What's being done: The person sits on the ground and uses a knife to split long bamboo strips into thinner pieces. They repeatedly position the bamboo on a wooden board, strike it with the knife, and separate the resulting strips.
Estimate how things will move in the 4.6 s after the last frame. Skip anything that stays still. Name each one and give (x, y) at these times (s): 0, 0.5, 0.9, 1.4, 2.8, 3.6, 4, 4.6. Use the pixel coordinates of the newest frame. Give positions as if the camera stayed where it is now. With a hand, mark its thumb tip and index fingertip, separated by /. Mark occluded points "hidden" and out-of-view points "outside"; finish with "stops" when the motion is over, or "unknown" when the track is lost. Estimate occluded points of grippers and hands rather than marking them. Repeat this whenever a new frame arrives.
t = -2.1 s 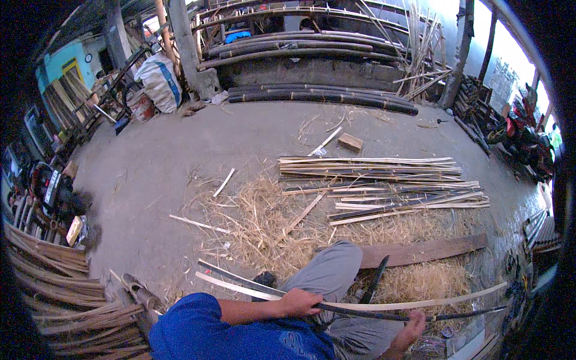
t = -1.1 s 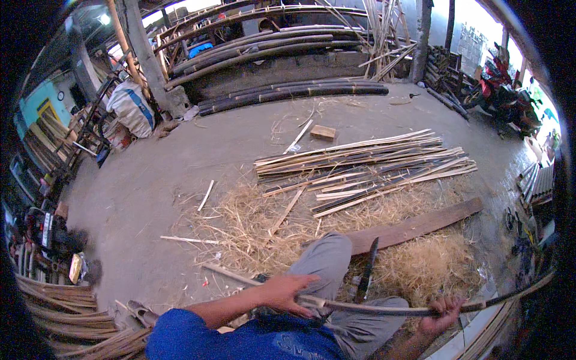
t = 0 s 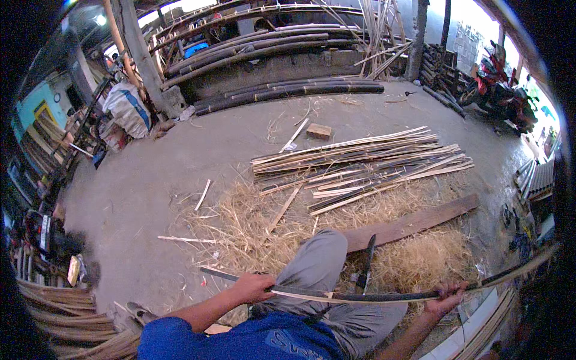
bunch of long dark and pale bamboo strips: (373, 298) (365, 294) (423, 256) (411, 274) (378, 295) (378, 296) stops
left hand: (269, 296)/(268, 287) (292, 297)/(282, 290) (357, 282)/(342, 278) (354, 288)/(346, 294) (359, 297)/(358, 303) (363, 299)/(361, 303) stops
right hand: (468, 282)/(457, 291) (471, 270)/(465, 268) (401, 311)/(407, 307) (375, 314)/(381, 312) (361, 307)/(358, 310) (311, 319)/(313, 320) (323, 310)/(331, 303) (376, 312)/(378, 312)

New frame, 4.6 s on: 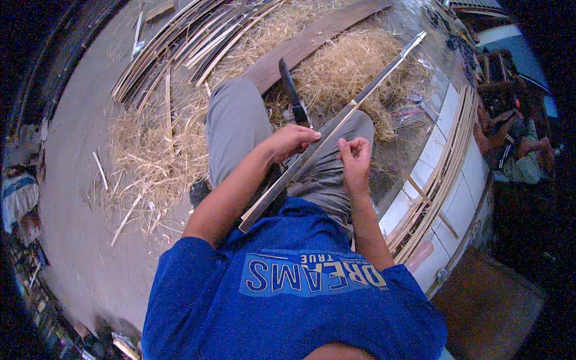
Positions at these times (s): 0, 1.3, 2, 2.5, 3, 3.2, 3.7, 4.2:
left hand: (318, 136)/(316, 143) (307, 156)/(304, 154) (307, 155)/(306, 154) (306, 153)/(318, 156) (301, 151)/(313, 153) (300, 149)/(316, 151) (302, 151)/(315, 154) (310, 150)/(307, 150)
right hand: (341, 142)/(344, 141) (383, 83)/(391, 93) (416, 95)/(413, 95) (380, 79)/(377, 84) (381, 84)/(375, 85) (373, 83)/(368, 89) (370, 95)/(364, 104) (380, 88)/(373, 90)

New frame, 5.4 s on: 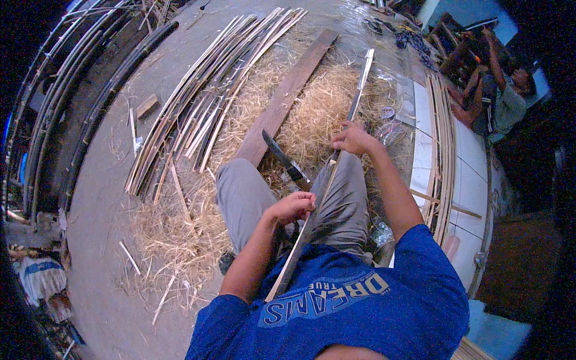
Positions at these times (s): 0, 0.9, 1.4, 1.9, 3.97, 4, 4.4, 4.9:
bunch of long dark and pale bamboo strips: (328, 173) (326, 172) (331, 172) (330, 173) (316, 159) (318, 158) (323, 169) (327, 167)
left hand: (315, 207)/(311, 207) (311, 206)/(310, 205) (310, 206)/(310, 208) (312, 208)/(310, 208) (242, 225)/(245, 223) (252, 220)/(254, 218) (301, 202)/(297, 213) (298, 195)/(297, 208)
right hand: (337, 139)/(339, 136) (362, 148)/(360, 145) (360, 145)/(356, 151) (352, 156)/(350, 162) (315, 146)/(308, 160) (315, 149)/(307, 163) (342, 174)/(337, 178) (406, 207)/(410, 202)

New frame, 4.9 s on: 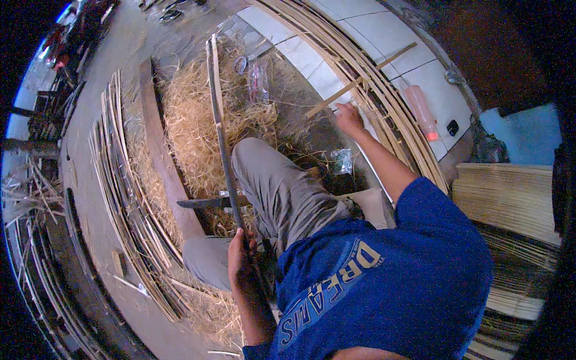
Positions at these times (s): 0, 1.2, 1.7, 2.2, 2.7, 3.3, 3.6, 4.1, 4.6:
bunch of long dark and pale bamboo strips: (230, 184) (231, 193) (235, 201) (230, 182) (227, 182) (230, 188) (234, 197) (229, 197) (236, 196)
thin pale bamboo sliver: (335, 111) (416, 44) (228, 239) (219, 230) (252, 219) (253, 218) (253, 222) (243, 224) (253, 223)
left hand: (237, 230)/(249, 236) (238, 231)/(251, 235) (237, 228)/(233, 217) (248, 224)/(238, 213) (249, 223)/(239, 212) (244, 226)/(241, 218) (247, 226)/(254, 223) (245, 226)/(250, 224) (247, 221)/(257, 227)
right hand: (334, 114)/(334, 106) (385, 81)/(377, 71) (262, 224)/(261, 225) (249, 224)/(233, 223) (263, 214)/(262, 207) (249, 203)/(249, 204) (255, 221)/(254, 217) (244, 223)/(247, 221) (256, 221)/(266, 221)

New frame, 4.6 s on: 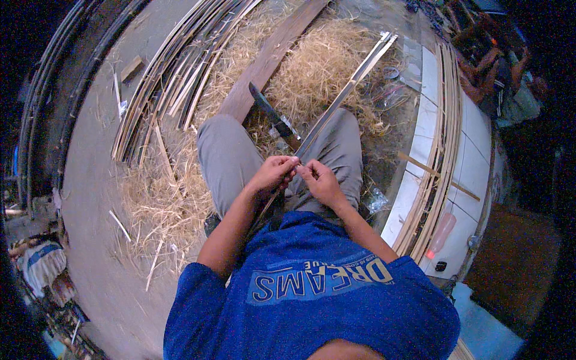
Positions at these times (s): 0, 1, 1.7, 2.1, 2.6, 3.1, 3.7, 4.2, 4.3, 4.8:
bunch of long dark and pale bamboo strips: (313, 135) (315, 135) (313, 133) (313, 130) (317, 128) (313, 130) (313, 130) (315, 134) (317, 135) (326, 127)
left hand: (297, 159)/(296, 170) (301, 161)/(297, 173) (298, 158)/(297, 170) (296, 157)/(295, 168) (295, 157)/(295, 169) (293, 157)/(293, 172) (308, 124)/(304, 121) (325, 127)/(318, 120) (329, 126)/(321, 120) (333, 122)/(327, 115)
right hand: (302, 167)/(306, 175) (307, 179)/(309, 175) (306, 172)/(310, 175) (303, 160)/(305, 163) (300, 170)/(298, 176) (295, 181)/(298, 188) (291, 183)/(295, 182) (308, 161)/(313, 148) (311, 160)/(316, 150) (318, 160)/(317, 159)

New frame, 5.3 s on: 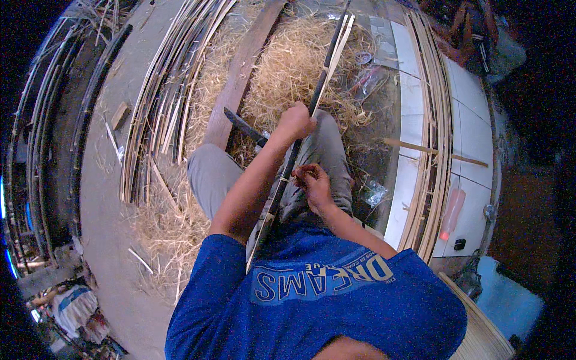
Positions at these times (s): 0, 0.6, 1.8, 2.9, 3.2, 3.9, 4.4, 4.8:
thin pale bamboo sliver: (287, 179) (284, 182) hidden (279, 184) (282, 184) (282, 186) (283, 196) (284, 197)
left hand: (312, 120)/(298, 112) (314, 115)/(299, 110) (297, 143)/(289, 139) (277, 165)/(281, 162) (282, 166)/(283, 169) (278, 170)/(284, 170) (275, 177)/(280, 181) (270, 179)/(276, 187)
right hand: (301, 170)/(301, 169) (293, 172)/(294, 171) (293, 175)/(294, 167) (294, 151)/(300, 145) (290, 137)/(309, 125) (299, 135)/(296, 134) (297, 149)/(294, 142) (293, 147)/(299, 144)

